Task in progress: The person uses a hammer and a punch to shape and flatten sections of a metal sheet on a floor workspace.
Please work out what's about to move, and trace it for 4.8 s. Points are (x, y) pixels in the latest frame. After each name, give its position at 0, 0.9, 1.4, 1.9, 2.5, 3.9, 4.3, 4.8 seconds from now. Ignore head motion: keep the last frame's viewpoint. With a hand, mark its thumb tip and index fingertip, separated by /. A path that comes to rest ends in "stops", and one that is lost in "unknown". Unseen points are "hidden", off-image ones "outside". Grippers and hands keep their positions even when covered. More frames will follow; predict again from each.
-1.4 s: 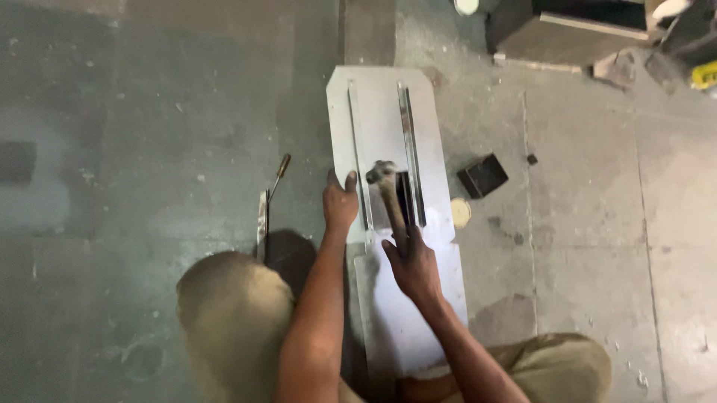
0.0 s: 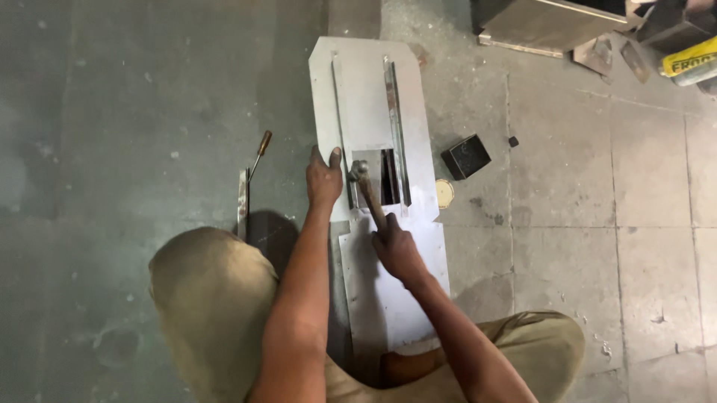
ball-peen hammer with wooden handle: (372, 203) (381, 222) (377, 236) (372, 224) (376, 205) (373, 220) (376, 226) (546, 245)
metal sheet with rectangular cutout: (381, 196) (378, 197) (373, 203) (365, 204) (370, 202) (378, 197) (376, 197) (410, 163)
left hand: (338, 143)/(320, 141) (337, 143)/(319, 140) (331, 148)/(321, 147) (326, 148)/(312, 146) (328, 147)/(313, 145) (336, 143)/(326, 140) (336, 138)/(323, 137) (403, 91)/(382, 105)
right hand: (376, 235)/(389, 224) (379, 259)/(392, 256) (375, 252)/(373, 270) (369, 233)/(367, 250) (361, 215)/(360, 231) (379, 241)/(391, 236) (379, 251)/(391, 249) (515, 258)/(511, 240)

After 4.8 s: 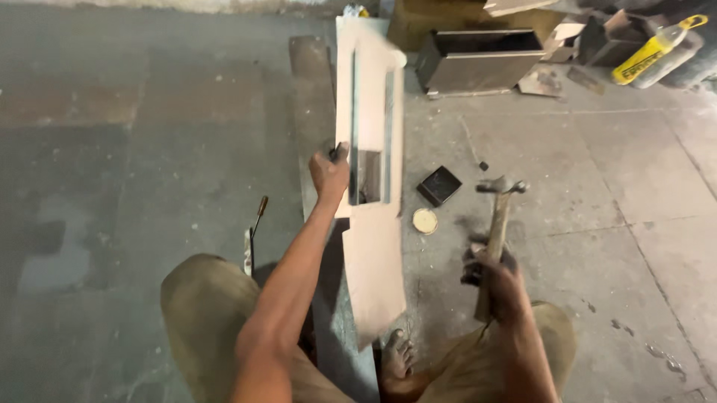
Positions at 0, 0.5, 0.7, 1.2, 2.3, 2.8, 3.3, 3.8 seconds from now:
ball-peen hammer with wooden handle: (497, 229) (483, 186) (418, 226) (405, 244) (350, 214) (340, 237) (368, 261) (583, 279)
metal sheet with rectangular cutout: (370, 190) (350, 221) (351, 238) (344, 234) (342, 230) (342, 228) (340, 227) (340, 196)
left hand: (347, 137)/(337, 152) (278, 178)/(290, 160) (301, 246)/(315, 235) (292, 249)/(298, 232) (311, 247)/(302, 256) (308, 245)/(300, 252) (306, 241)/(299, 245) (313, 221)/(302, 229)
right hand: (472, 246)/(470, 234) (474, 196)/(456, 185) (406, 236)/(408, 225) (389, 253)/(405, 246) (354, 230)/(347, 200) (350, 254)/(336, 227) (378, 280)/(368, 248) (558, 314)/(588, 294)

